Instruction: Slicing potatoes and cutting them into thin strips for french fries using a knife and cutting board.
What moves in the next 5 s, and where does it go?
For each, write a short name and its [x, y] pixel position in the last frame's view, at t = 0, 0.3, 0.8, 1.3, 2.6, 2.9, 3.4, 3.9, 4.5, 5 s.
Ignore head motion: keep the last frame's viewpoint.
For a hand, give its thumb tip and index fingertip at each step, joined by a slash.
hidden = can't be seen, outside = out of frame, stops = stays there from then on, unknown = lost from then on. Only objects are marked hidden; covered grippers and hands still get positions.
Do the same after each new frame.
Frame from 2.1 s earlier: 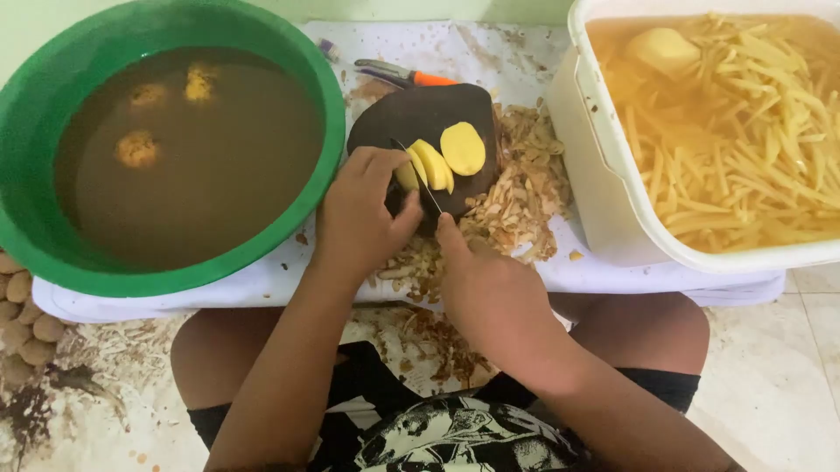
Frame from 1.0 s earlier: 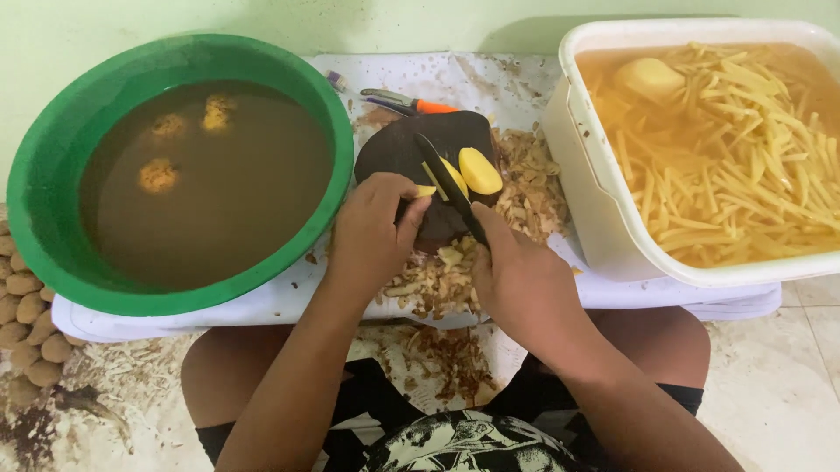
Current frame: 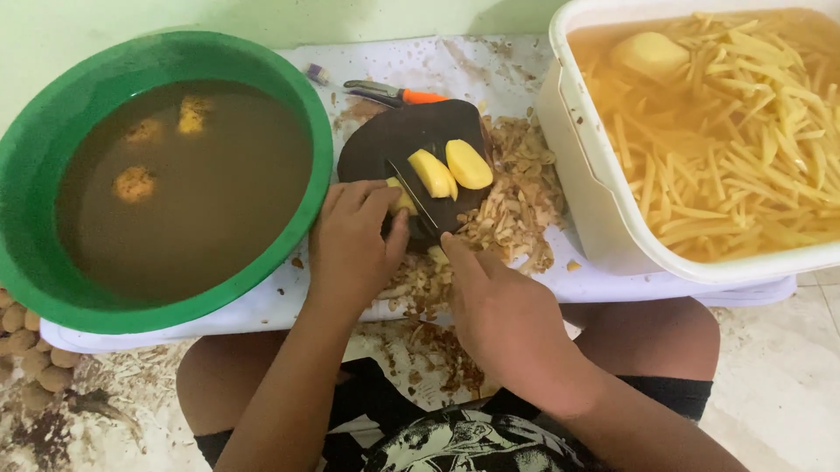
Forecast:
black-handled kitchen knife: [420, 207] [427, 213] [430, 218] [427, 217] [422, 216] [421, 214] [403, 191] [417, 210] [413, 215] [400, 193]
right hand: [461, 289]/[454, 234] [468, 292]/[457, 239] [472, 302]/[463, 247] [471, 297]/[456, 246] [457, 296]/[453, 240] [458, 294]/[452, 246] [443, 264]/[429, 218] [458, 280]/[449, 234] [458, 300]/[447, 244] [438, 260]/[428, 212]

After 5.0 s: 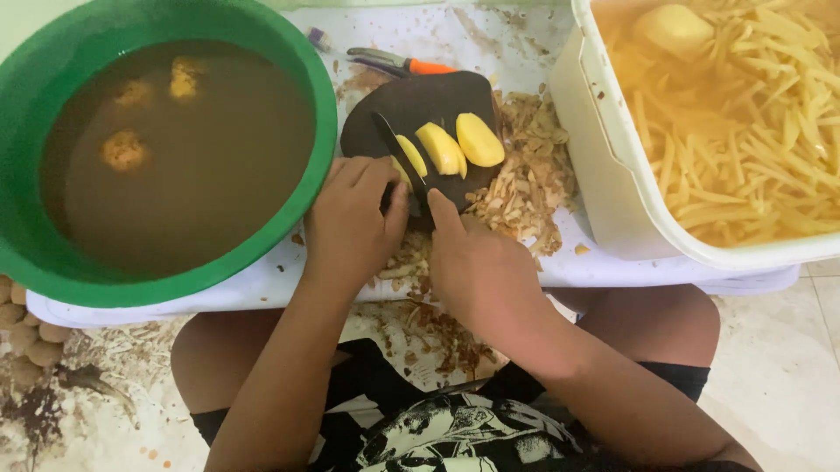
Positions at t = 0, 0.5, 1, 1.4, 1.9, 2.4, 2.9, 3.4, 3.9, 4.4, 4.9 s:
black-handled kitchen knife: [408, 167] [424, 193] [422, 189] [427, 161] [425, 195] [416, 187] [408, 169] [428, 191] [430, 199] [416, 184] [430, 166]
left hand: [402, 179]/[398, 181] [399, 185]/[396, 183] [393, 191]/[389, 178] [398, 187]/[395, 183] [399, 189]/[396, 185] [395, 191]/[392, 182] [399, 187]/[394, 184] [407, 187]/[399, 175] [408, 187]/[400, 174] [406, 184]/[398, 176] [411, 184]/[397, 151]
right hand: [447, 239]/[437, 188] [463, 266]/[455, 224] [466, 272]/[462, 217] [468, 223]/[460, 179] [469, 260]/[457, 217] [462, 275]/[456, 217] [453, 235]/[444, 186] [474, 250]/[464, 210] [477, 261]/[466, 219] [456, 246]/[445, 206] [489, 232]/[456, 194]

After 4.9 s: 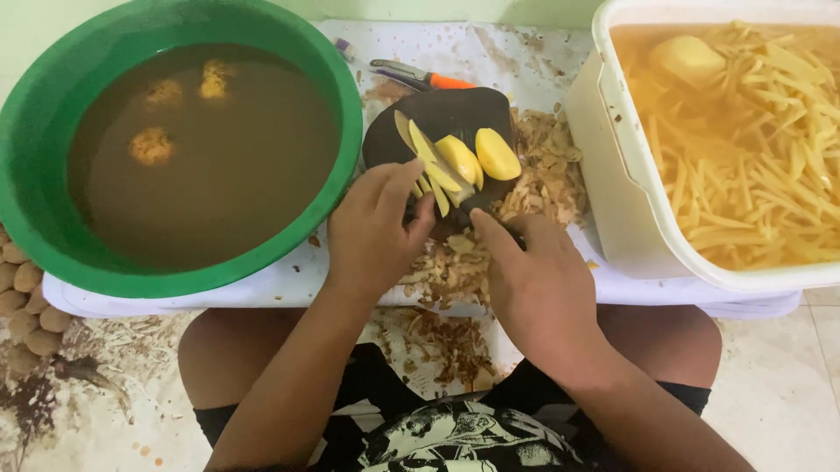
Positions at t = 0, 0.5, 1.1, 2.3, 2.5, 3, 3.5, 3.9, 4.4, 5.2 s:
black-handled kitchen knife: [450, 177] [462, 180] [468, 184] [455, 209] [458, 206] [467, 205] [443, 202] [445, 197] [443, 203] [440, 193]
left hand: [430, 193]/[420, 161] [422, 188]/[428, 173] [431, 202]/[444, 190] [411, 195]/[412, 190] [416, 192]/[420, 179] [425, 221]/[434, 202] [417, 222]/[426, 206] [422, 232]/[434, 219] [419, 232]/[426, 219] [415, 232]/[420, 218]
right hand: [504, 243]/[475, 205] [513, 246]/[481, 213] [527, 249]/[494, 221] [501, 269]/[489, 233] [501, 265]/[494, 225] [507, 267]/[504, 223] [480, 260]/[472, 216] [483, 256]/[475, 209] [488, 268]/[475, 226] [485, 254]/[477, 209]

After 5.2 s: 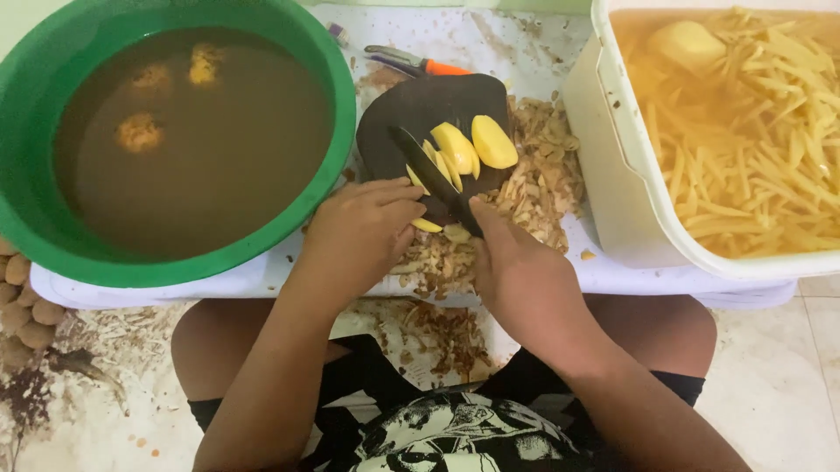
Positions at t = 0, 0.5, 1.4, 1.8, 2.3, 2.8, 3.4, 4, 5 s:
black-handled kitchen knife: [437, 184] [431, 191] [436, 192] [433, 194] [437, 187] [476, 156] [497, 157] [448, 199] [440, 194]
peeled potato piece: [423, 180] [429, 195] [421, 177] [424, 179] [421, 175] [432, 173] [448, 179] [420, 171] [410, 179]
left hand: [412, 223]/[417, 209] [401, 210]/[430, 202] [426, 196]/[412, 179] [424, 199]/[412, 182] [426, 194]/[410, 181] [433, 195]/[425, 173] [455, 196]/[458, 149] [405, 185]/[412, 183] [422, 200]/[406, 183]
right hand: [483, 245]/[474, 199] [479, 251]/[469, 206] [483, 256]/[469, 213] [484, 255]/[468, 215] [483, 251]/[480, 206] [521, 230]/[520, 183] [536, 229]/[543, 184] [488, 256]/[484, 222] [479, 253]/[471, 214]

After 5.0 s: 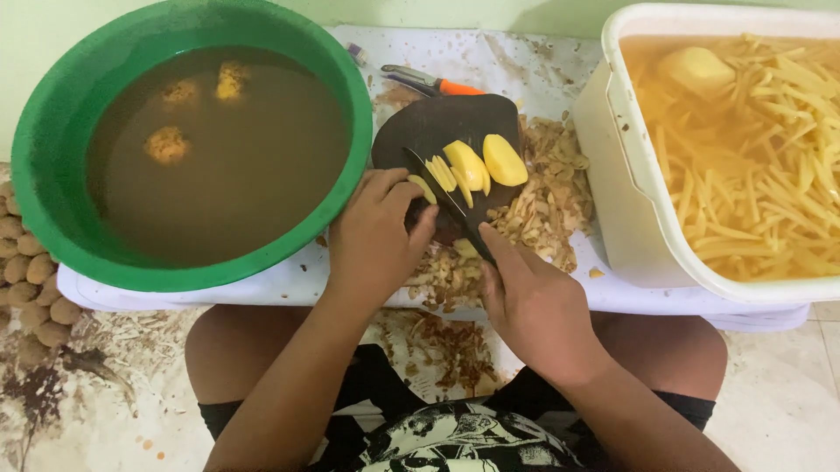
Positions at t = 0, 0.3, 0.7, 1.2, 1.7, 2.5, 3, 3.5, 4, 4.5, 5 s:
black-handled kitchen knife: [451, 205] [446, 205] [445, 205] [445, 201] [441, 176] [491, 225] [537, 187] [530, 189] [486, 214] [474, 209] [463, 209]
peeled potato piece: [423, 189] [422, 189] [425, 192] [427, 193] [430, 180] [435, 178] [440, 167] [448, 192] [427, 177] [433, 189] [423, 193]
left hand: [433, 209]/[419, 192] [431, 211]/[417, 196] [433, 209]/[419, 189] [435, 204]/[417, 185] [435, 206]/[422, 185] [441, 218]/[420, 171] [470, 206]/[463, 182] [456, 214]/[447, 187] [399, 191]/[408, 170] [415, 192]/[415, 206] [420, 214]/[421, 199]
right hand: [488, 263]/[482, 225] [490, 262]/[480, 225] [492, 261]/[478, 225] [498, 261]/[483, 221] [506, 234]/[483, 198] [524, 280]/[519, 226] [575, 274]/[583, 226] [568, 275]/[578, 229] [532, 287]/[526, 241] [513, 264]/[505, 229] [502, 278]/[501, 230]

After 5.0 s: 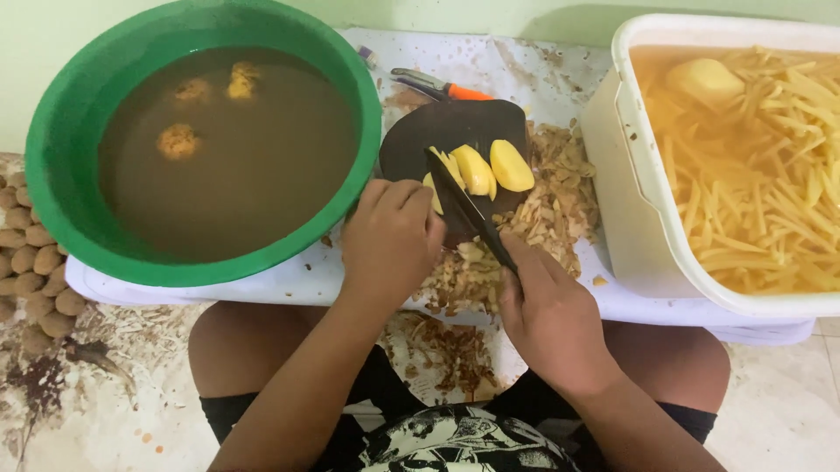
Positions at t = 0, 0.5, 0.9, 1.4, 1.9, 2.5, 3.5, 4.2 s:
black-handled kitchen knife: [471, 210] [459, 210] [455, 213] [455, 210] [447, 208] [527, 175] [552, 191] [553, 195]
peeled potato piece: [432, 193] [433, 190] [433, 190] [435, 188] [438, 187] [449, 171] [459, 173] [461, 172]
left hand: [427, 214]/[430, 198] [441, 213]/[431, 198] [430, 212]/[431, 192] [432, 210]/[434, 195] [433, 211]/[435, 195] [461, 213]/[448, 173] [473, 204]/[451, 163] [483, 195]/[479, 141]
right hand: [508, 280]/[509, 232] [499, 284]/[499, 238] [502, 287]/[496, 243] [502, 284]/[496, 237] [496, 293]/[481, 244] [554, 256]/[564, 213] [577, 264]/[585, 224] [581, 269]/[589, 230]

